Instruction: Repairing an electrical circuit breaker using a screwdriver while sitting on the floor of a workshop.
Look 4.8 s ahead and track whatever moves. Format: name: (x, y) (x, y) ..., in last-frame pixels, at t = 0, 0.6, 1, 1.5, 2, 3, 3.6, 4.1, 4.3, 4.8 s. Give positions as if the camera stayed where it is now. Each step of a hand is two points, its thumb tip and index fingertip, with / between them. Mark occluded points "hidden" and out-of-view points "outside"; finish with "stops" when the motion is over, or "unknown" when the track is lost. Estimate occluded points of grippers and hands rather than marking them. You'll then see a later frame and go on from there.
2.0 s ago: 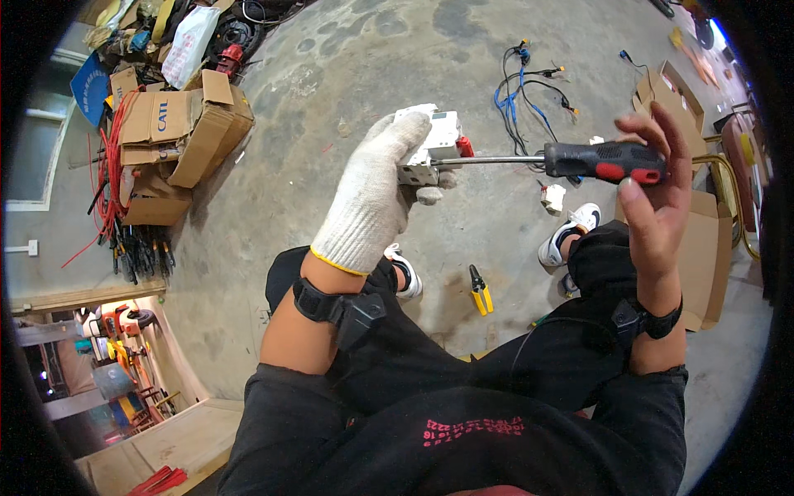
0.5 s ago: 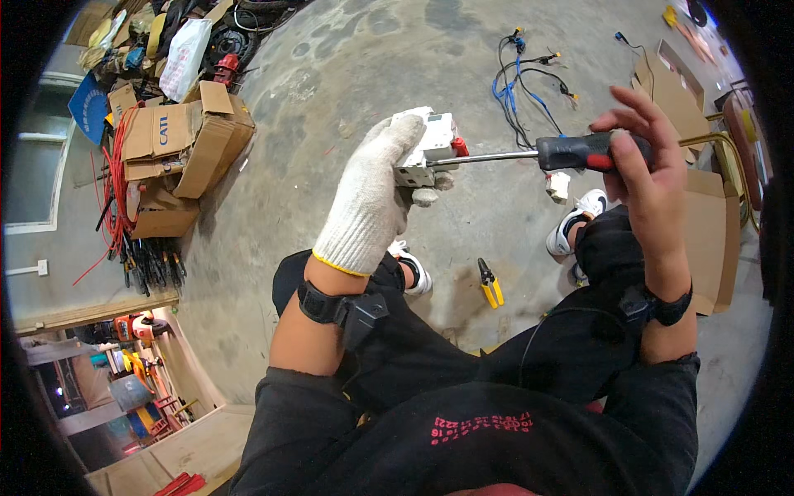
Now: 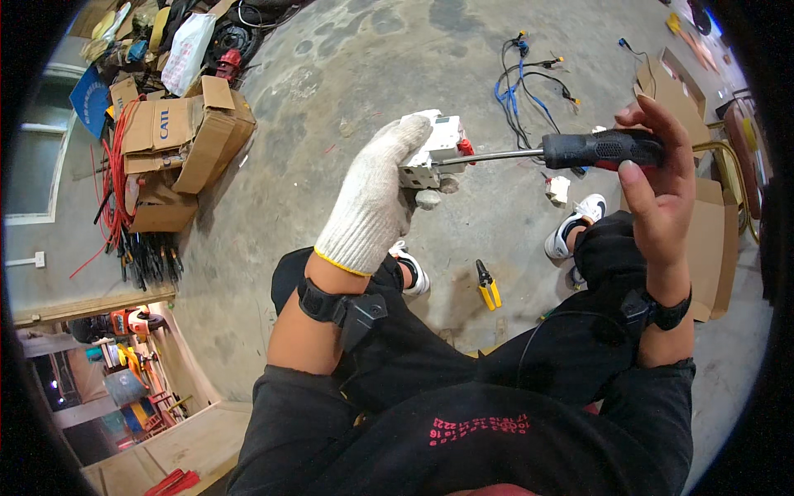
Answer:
right hand: (623, 149)/(630, 93) (619, 140)/(613, 99) (628, 144)/(618, 96) (628, 147)/(623, 98) (641, 157)/(641, 92) (630, 152)/(638, 83) (630, 146)/(624, 92) (625, 153)/(629, 93) (625, 150)/(625, 92) (621, 145)/(615, 100)

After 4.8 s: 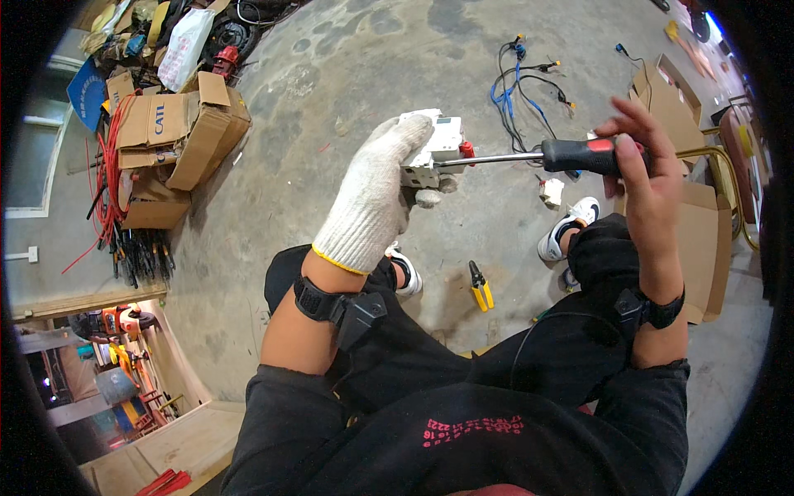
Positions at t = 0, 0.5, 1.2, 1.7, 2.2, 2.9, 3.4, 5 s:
black and red screwdriver: (558, 155) (564, 158) (562, 150) (558, 152) (561, 157) (556, 153) (562, 154) (586, 166)
right hand: (618, 147)/(613, 103) (639, 159)/(643, 93) (627, 145)/(636, 91) (630, 140)/(629, 90) (620, 143)/(616, 101) (616, 143)/(611, 100) (626, 139)/(621, 98) (677, 167)/(665, 130)

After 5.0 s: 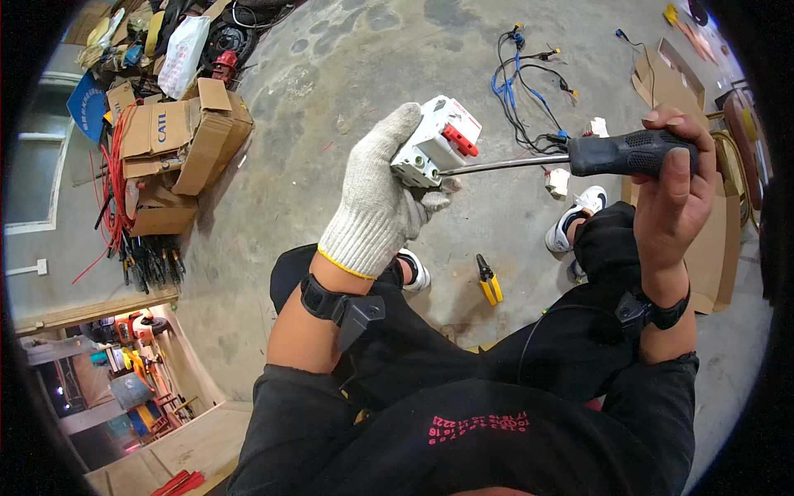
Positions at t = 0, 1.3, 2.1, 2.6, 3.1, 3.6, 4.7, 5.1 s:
white circuit breaker with red switch: (435, 141) (429, 140) (441, 156) (442, 154) (451, 158) (445, 164) stops
black and red screwdriver: (584, 156) (557, 140) (570, 133) (572, 131) (575, 134) (573, 146) (573, 155) (574, 159)
left hand: (406, 107)/(440, 119) (398, 111)/(425, 120) (413, 121)/(439, 131) (411, 119)/(438, 130) (421, 127)/(443, 141) (416, 126)/(437, 141) (432, 125)/(452, 137) (428, 126)/(448, 138)
right hand: (680, 154)/(666, 115) (627, 136)/(629, 76) (640, 113)/(630, 61) (652, 107)/(630, 58) (634, 100)/(615, 71) (630, 122)/(620, 89) (659, 141)/(650, 70) (655, 153)/(653, 72)

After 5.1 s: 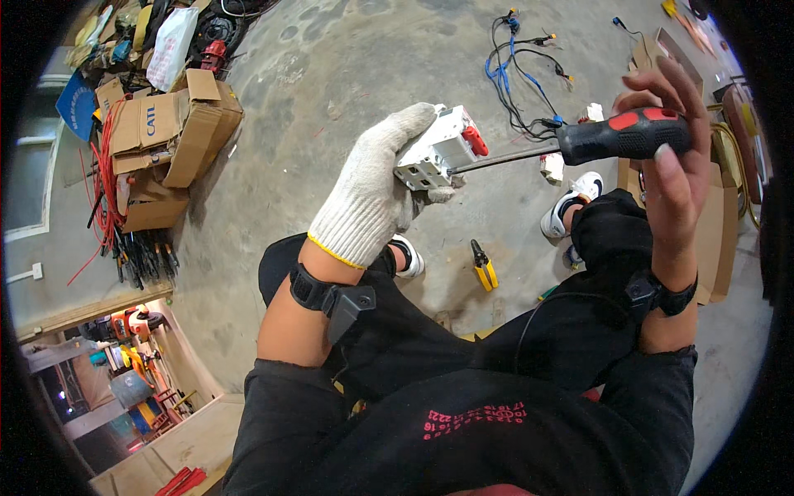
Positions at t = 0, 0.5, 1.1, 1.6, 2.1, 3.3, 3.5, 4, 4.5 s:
black and red screwdriver: (574, 144) (569, 139) (576, 141) (566, 136) (566, 143) (567, 136) (560, 136) (561, 138) (565, 140)
right hand: (659, 140)/(657, 58) (655, 120)/(635, 69) (661, 123)/(645, 63) (650, 128)/(641, 60) (652, 124)/(627, 71) (633, 107)/(618, 71) (631, 103)/(608, 73) (621, 97)/(605, 76) (643, 111)/(628, 62)

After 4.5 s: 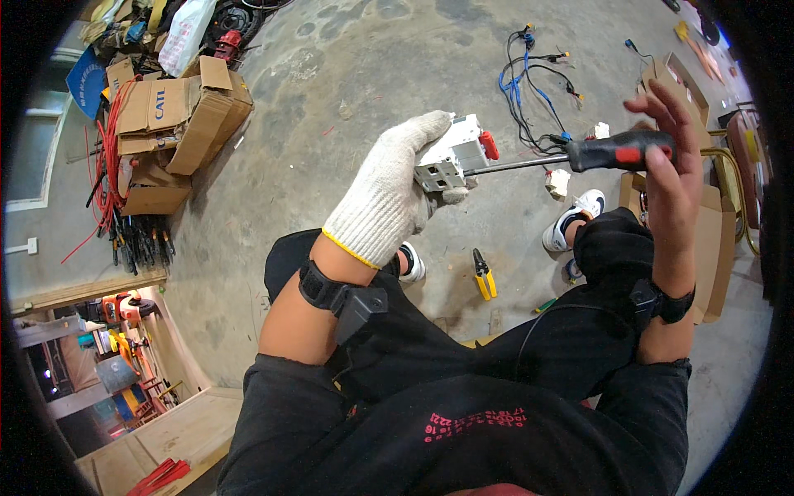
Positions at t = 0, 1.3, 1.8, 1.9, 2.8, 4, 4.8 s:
white circuit breaker with red switch: (454, 151) (446, 144) (444, 144) stops
black and red screwdriver: (582, 155) (578, 155) (573, 156) (573, 155) (570, 163) (559, 160) (568, 157)
left hand: (439, 115)/(456, 129) (429, 107)/(444, 120) (427, 105)/(439, 115) (428, 105)/(440, 116) (424, 104)/(437, 115) (420, 100)/(430, 105) (419, 101)/(433, 110)
right hand: (655, 133)/(645, 87) (645, 149)/(648, 81) (636, 148)/(646, 83) (646, 155)/(659, 80) (635, 160)/(638, 94) (622, 125)/(594, 123) (635, 145)/(639, 91)

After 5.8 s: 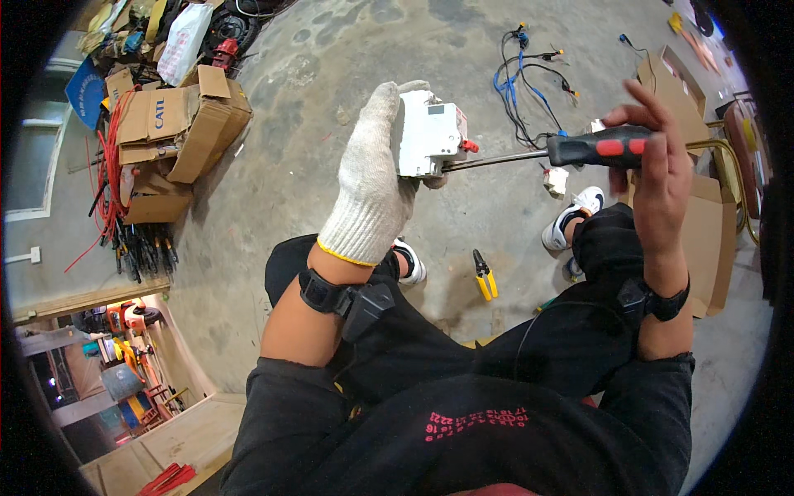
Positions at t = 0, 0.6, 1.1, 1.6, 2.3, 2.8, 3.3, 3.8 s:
white circuit breaker with red switch: (429, 134) (416, 128) (411, 123) (415, 128) (430, 135) (438, 147) (448, 161) (448, 158)
black and red screwdriver: (563, 150) (567, 155) (561, 150) (558, 150) (566, 155) (570, 162) (578, 175) (576, 159)
left hand: (384, 87)/(424, 91) (343, 86)/(408, 76) (333, 91)/(401, 84) (349, 91)/(410, 93) (386, 95)/(419, 107) (407, 114)/(430, 127) (427, 123)/(449, 139) (427, 119)/(450, 136)
right hand: (643, 138)/(633, 82) (640, 138)/(640, 82) (630, 151)/(640, 80) (629, 152)/(644, 82) (619, 149)/(644, 86) (637, 194)/(693, 102) (659, 208)/(694, 98) (653, 153)/(660, 90)

